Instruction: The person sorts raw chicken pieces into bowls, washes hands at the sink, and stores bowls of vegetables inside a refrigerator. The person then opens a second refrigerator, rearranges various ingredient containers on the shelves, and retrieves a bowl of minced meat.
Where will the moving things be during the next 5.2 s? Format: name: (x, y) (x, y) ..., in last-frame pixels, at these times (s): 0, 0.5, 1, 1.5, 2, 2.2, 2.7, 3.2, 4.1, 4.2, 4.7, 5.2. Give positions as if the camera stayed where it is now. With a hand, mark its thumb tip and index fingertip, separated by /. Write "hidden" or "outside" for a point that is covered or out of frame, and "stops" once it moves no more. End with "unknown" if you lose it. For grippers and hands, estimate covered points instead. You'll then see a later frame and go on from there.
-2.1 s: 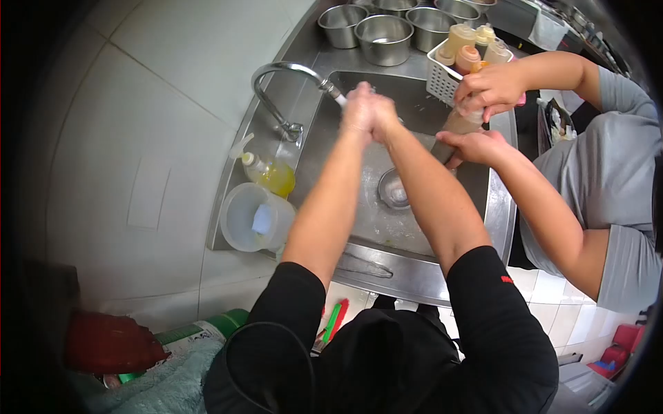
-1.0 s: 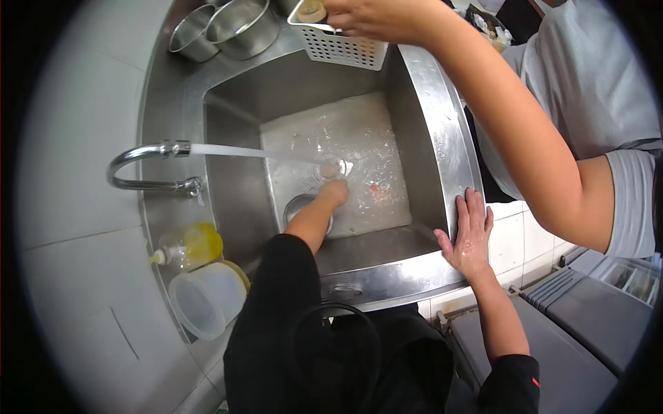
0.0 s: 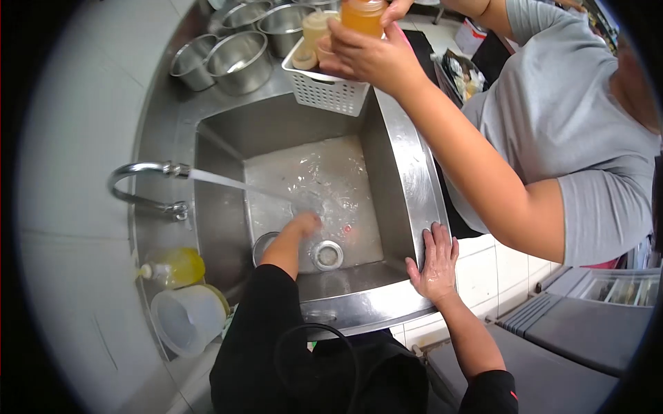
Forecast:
steel bowl of cut eggplant: hidden hidden hidden hidden (542, 147) (542, 147) (542, 147) (542, 147) (542, 147) (542, 147) (546, 130) (547, 138)
left hand: (324, 223)/(320, 230) (223, 143)/(229, 166) (234, 243)/(231, 225) (307, 302)/(303, 301) (545, 307)/(546, 292) (561, 266)/(558, 255) (541, 201)/(533, 200) (544, 160)/(537, 162) (549, 137)/(547, 139) (548, 140)/(546, 142) (548, 137)/(547, 137) (552, 143)/(551, 143)
right hand: (411, 262)/(430, 232) (393, 267)/(405, 241) (222, 175)/(221, 176) (298, 294)/(299, 284) (515, 318)/(521, 302) (548, 311)/(553, 303) (548, 306)/(547, 311) (539, 298)/(535, 309) (559, 247)/(555, 251) (554, 253)/(550, 258) (550, 263)/(546, 268) (559, 246)/(554, 251)

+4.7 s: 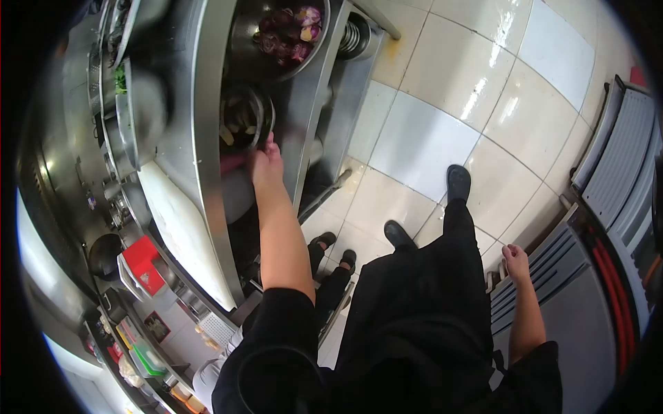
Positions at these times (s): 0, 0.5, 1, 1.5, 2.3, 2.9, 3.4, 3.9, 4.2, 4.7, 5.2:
steel bowl of cut eggplant: (245, 119) (257, 131) (261, 52) (269, 28) (325, 64) (435, 270) outside outside outside outside hidden
large steel bowl of red onions: (282, 33) (282, 33) (282, 33) (282, 33) (328, 88) (441, 200) (416, 379) outside outside outside hidden
left hand: (252, 139)/(255, 131) (257, 150)/(260, 141) (247, 76)/(250, 67) (263, 66)/(271, 63) (317, 126)/(322, 115) (318, 191)/(348, 170) outside/(425, 399) unknown
right hand: (505, 248)/(508, 247) (503, 224)/(507, 222) (499, 224)/(505, 223) (511, 225)/(516, 223) (476, 294)/(482, 290) (409, 380)/(409, 371) unknown

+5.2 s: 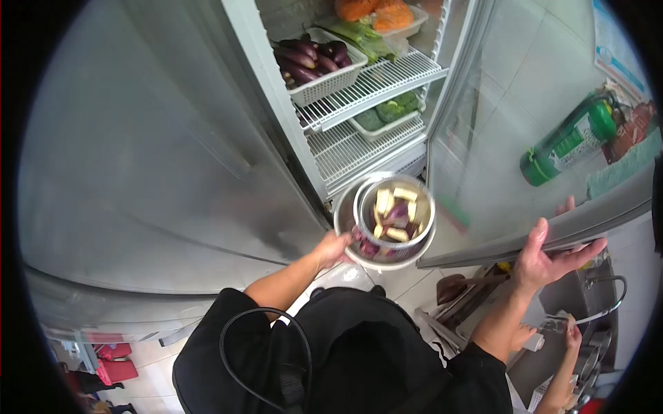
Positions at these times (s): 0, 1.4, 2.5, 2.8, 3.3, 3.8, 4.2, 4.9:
steel bowl of cut eggplant: (395, 212) (382, 106) hidden hidden hidden hidden hidden hidden
large steel bowl of red onions: (384, 223) (378, 117) hidden hidden hidden hidden hidden hidden
glass fridge door with gray frame: (539, 140) (530, 149) (509, 165) (509, 165) (509, 165) (509, 165) (521, 145) (369, 129)
left hand: (352, 240)/(359, 233) (361, 125)/(368, 129) (352, 95)/(356, 98) (362, 105)/(366, 108) (364, 108)/(367, 111) (379, 88)/(382, 89) (391, 202)/(386, 199) (264, 338)/(264, 340)
right hand: (546, 222)/(606, 240) (566, 220)/(604, 226) (438, 252)/(451, 255) (416, 145)/(424, 138) (417, 246)/(424, 244) (424, 261)/(434, 263) (474, 261)/(488, 256) (379, 246)/(385, 241)

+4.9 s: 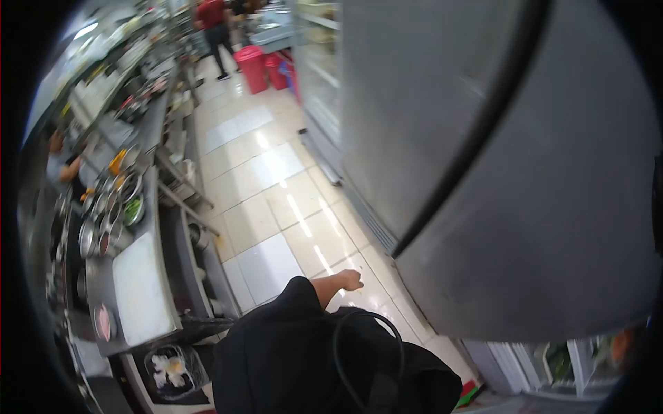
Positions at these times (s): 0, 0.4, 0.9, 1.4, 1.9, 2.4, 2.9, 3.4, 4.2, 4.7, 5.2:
glass fridge door with red edge trim: (319, 78) (319, 78) (319, 78) (319, 78) (319, 78) (344, 30) (339, 32) (298, 83) (306, 63) stops
steel bowl of minced meat: hidden hidden hidden (340, 52) (340, 52) (340, 52) (340, 52) (340, 52) (340, 52) (341, 52) (324, 47)
left hand: (361, 286)/(353, 282) (253, 242)/(250, 245) (238, 185)/(241, 192) (209, 201)/(209, 207) (206, 153)/(206, 156) (216, 106)/(217, 110) (219, 109)/(218, 113) (233, 96)/(233, 98) (302, 61)/(312, 57) (336, 56)/(339, 54) (315, 53)/(317, 51)
right hand: (474, 392)/(474, 393) (403, 312)/(409, 311) (368, 254)/(376, 261) (297, 77)/(305, 73) (282, 16)/(282, 11) (293, 20)/(296, 19) (280, 30)/(284, 29) (234, 97)/(242, 105) (238, 157)/(234, 163) (236, 165)/(234, 171) (323, 73)/(334, 61)

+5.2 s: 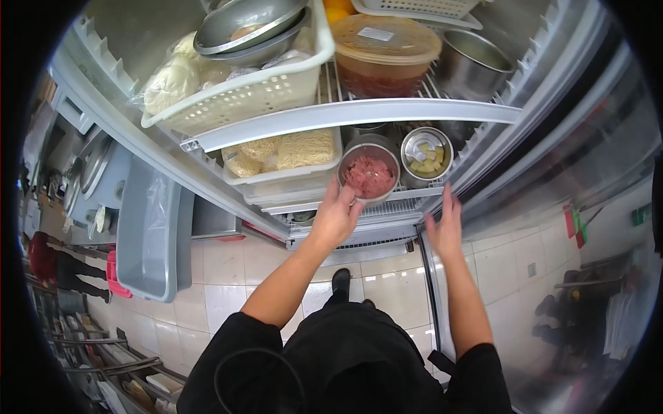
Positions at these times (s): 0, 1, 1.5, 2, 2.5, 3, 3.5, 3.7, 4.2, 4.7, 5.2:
steel bowl of minced meat: (369, 174) (332, 230) (347, 248) (357, 242) (375, 219) (362, 225) (369, 221) (382, 204) (423, 146) (427, 150) (427, 150)
small steel bowl of yellow slices: (427, 153) (427, 153) (427, 153) (427, 153) (427, 153) (423, 125) (425, 130) (426, 132) (430, 128) (435, 123) (440, 118)
left hand: (361, 203)/(355, 195) (322, 256)/(320, 247) (335, 272)/(334, 264) (348, 268)/(344, 258) (362, 244)/(360, 235) (354, 250)/(350, 242) (357, 249)/(356, 238) (368, 233)/(367, 223) (415, 169)/(420, 157) (339, 241)/(336, 226) (352, 221)/(348, 225)
right hand: (430, 215)/(452, 184) (426, 138)/(437, 125) (400, 214)/(405, 209) (404, 157)/(405, 158) (391, 188)/(393, 172) (420, 120)/(432, 119) (414, 125)/(430, 120) (421, 123)/(438, 112) (437, 210)/(443, 206) (425, 240)/(431, 238) (373, 272)/(376, 274)

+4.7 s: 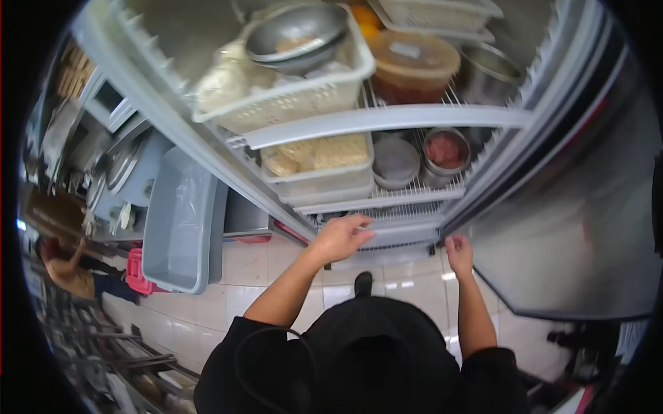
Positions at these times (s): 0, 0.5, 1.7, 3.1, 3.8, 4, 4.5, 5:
left hand: (372, 234)/(368, 222) (378, 222)/(374, 227) (401, 148)/(391, 139) (399, 200)/(392, 196) (396, 172)/(389, 170) (396, 175)/(387, 167) (397, 180)/(382, 166) (394, 182)/(382, 169)
right hand: (447, 239)/(453, 238) (397, 271)/(399, 274) (420, 313)/(424, 314) (445, 205)/(461, 191) (437, 249)/(445, 241) (453, 229)/(461, 218) (441, 217)/(448, 206) (442, 232)/(448, 224)

